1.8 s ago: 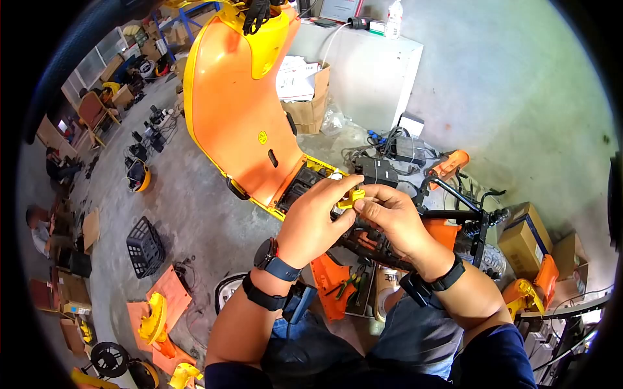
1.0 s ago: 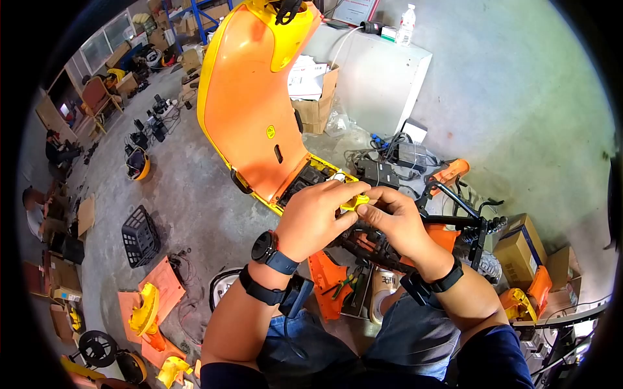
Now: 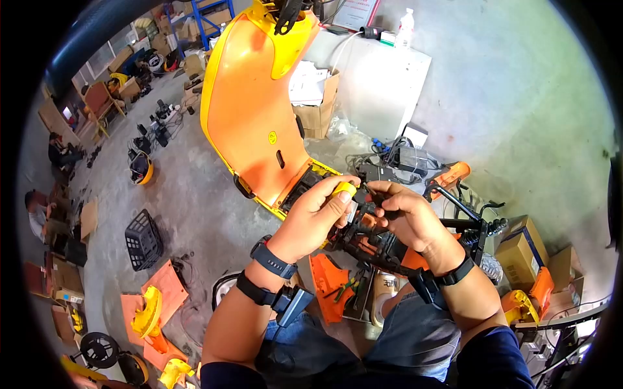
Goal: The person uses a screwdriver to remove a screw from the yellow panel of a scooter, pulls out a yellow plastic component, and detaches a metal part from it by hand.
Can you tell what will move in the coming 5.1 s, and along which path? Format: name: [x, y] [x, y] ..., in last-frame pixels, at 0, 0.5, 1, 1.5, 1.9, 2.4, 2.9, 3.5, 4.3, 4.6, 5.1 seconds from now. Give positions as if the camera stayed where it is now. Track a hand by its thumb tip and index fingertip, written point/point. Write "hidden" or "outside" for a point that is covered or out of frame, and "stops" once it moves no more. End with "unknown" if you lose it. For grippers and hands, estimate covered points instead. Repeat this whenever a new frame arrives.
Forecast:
short black screwdriver: [380, 201] [376, 192] [359, 207] [362, 193] [361, 199] [354, 201] [366, 202] [361, 204] [374, 196] [379, 201] [366, 206]
left hand: [349, 192]/[358, 182] [327, 170]/[343, 182] [327, 177]/[351, 165] [330, 174]/[354, 167] [329, 175]/[352, 166] [330, 175]/[352, 169] [332, 172]/[350, 164] [331, 171]/[350, 158] [326, 164]/[351, 169] [328, 168]/[354, 177] [330, 172]/[352, 178]
right hand: [380, 199]/[369, 186] [374, 208]/[382, 175] [359, 213]/[360, 189] [366, 208]/[369, 201] [364, 214]/[366, 202] [361, 213]/[359, 201] [369, 205]/[371, 186] [367, 209]/[364, 187] [372, 198]/[373, 182] [363, 202]/[361, 197] [353, 210]/[356, 193]

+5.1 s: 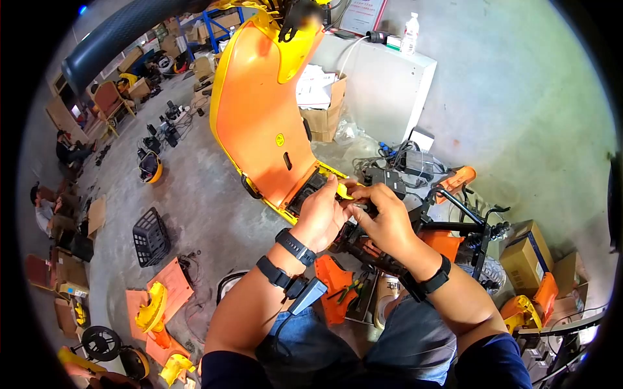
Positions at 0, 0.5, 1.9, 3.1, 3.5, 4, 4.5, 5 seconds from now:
small yellow plastic component: [343, 191] [338, 181] [315, 189] [325, 174] [325, 175] [331, 180] [334, 187] [336, 188]
short black screwdriver: [367, 206] [356, 202] [342, 199] [363, 195] [368, 188] stops
left hand: [333, 173]/[354, 179] [320, 167]/[349, 175] [301, 173]/[311, 183] [307, 164]/[323, 161] [310, 167]/[324, 165] [315, 171]/[327, 172] [319, 176]/[329, 177] [322, 177]/[330, 178]
right hand: [355, 210]/[358, 193] [347, 198]/[347, 188] [325, 196]/[328, 190] [347, 195]/[348, 180] [352, 186]/[355, 176] [352, 185]/[355, 177] [349, 190]/[354, 179] [348, 189]/[353, 181]

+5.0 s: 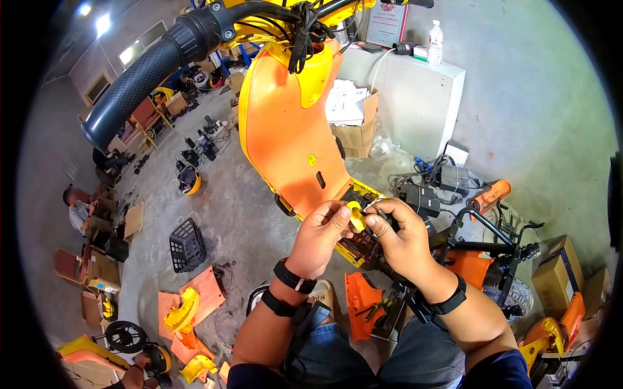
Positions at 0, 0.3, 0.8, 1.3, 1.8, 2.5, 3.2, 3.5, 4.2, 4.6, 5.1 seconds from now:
small yellow plastic component: [355, 216] [353, 214] [351, 206] [356, 205] [360, 208] [363, 208] [360, 208] [361, 208] [354, 218] [344, 221] [324, 222]
short black screwdriver: [388, 220] [388, 220] [386, 220] [388, 216] [384, 208] [384, 208] [383, 208] [379, 209] [392, 228] [376, 227] [348, 236]
left hand: [342, 205]/[352, 205] [341, 205]/[350, 204] [341, 207]/[347, 199] [354, 213]/[348, 198] [360, 218]/[353, 199] [362, 219]/[362, 207] [359, 219]/[357, 205] [360, 220]/[358, 206] [352, 220]/[347, 204] [347, 223]/[335, 211] [324, 227]/[321, 217]
right hand: [367, 218]/[372, 209] [366, 219]/[371, 211] [365, 217]/[370, 210] [367, 214]/[371, 208] [371, 210]/[371, 204] [373, 209]/[372, 202] [371, 210]/[371, 204] [372, 209]/[369, 204] [382, 201]/[385, 204] [364, 204]/[364, 201] [333, 216]/[331, 214]

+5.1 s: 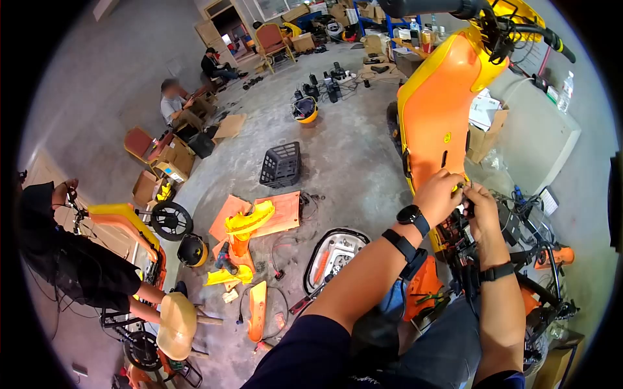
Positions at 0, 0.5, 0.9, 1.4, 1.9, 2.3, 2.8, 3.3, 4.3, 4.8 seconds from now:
small yellow plastic component: [459, 185] [470, 187] [481, 190] [479, 188] [478, 205] [475, 196] [473, 193] [475, 194] [474, 199] [473, 201]
short black screwdriver: [469, 207] [471, 220] [486, 224] [500, 209] [496, 204] [500, 208] [497, 209] [496, 211] [491, 211] [491, 213]
left hand: [461, 188]/[462, 179] [453, 180]/[452, 176] [479, 177]/[481, 174] [473, 171]/[479, 172] [479, 188]/[482, 192] [470, 180]/[475, 181] [468, 173]/[477, 180] [472, 176]/[476, 183] [477, 185]/[476, 190] [477, 187]/[477, 192]
right hand: [466, 185]/[465, 183] [465, 199]/[463, 194] [487, 197]/[479, 199] [490, 203]/[489, 197] [485, 198]/[487, 189] [487, 202]/[492, 194] [485, 201]/[488, 196] [484, 203]/[487, 196] stops

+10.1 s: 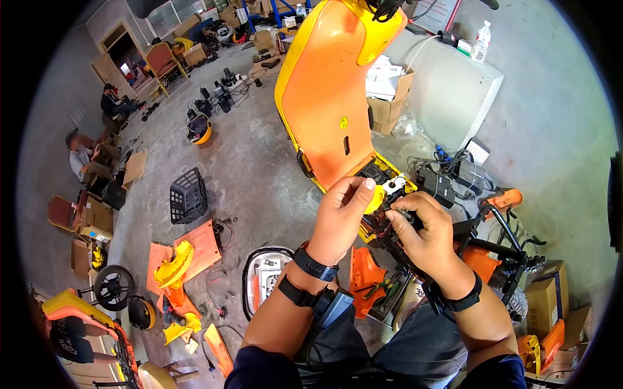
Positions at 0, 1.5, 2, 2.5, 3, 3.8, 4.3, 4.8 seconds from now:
small yellow plastic component: [375, 198] [179, 220] [238, 291] [254, 302] [266, 310] [246, 196] [393, 219] [367, 204]
short black screwdriver: [411, 218] hidden hidden hidden hidden [398, 225] [413, 227] [426, 228]
left hand: [369, 181]/[374, 184] [151, 222]/[167, 200] [226, 284]/[235, 282] [259, 293]/[262, 291] [272, 308]/[267, 303] [259, 197]/[251, 178] [406, 225]/[400, 205] [362, 194]/[371, 180]
right hand: [390, 213]/[397, 204] [416, 180]/[415, 174] [386, 197]/[388, 192] [394, 202]/[396, 198] [388, 206]/[389, 201] [384, 222]/[386, 216] [436, 191]/[435, 189] [413, 224]/[413, 220]

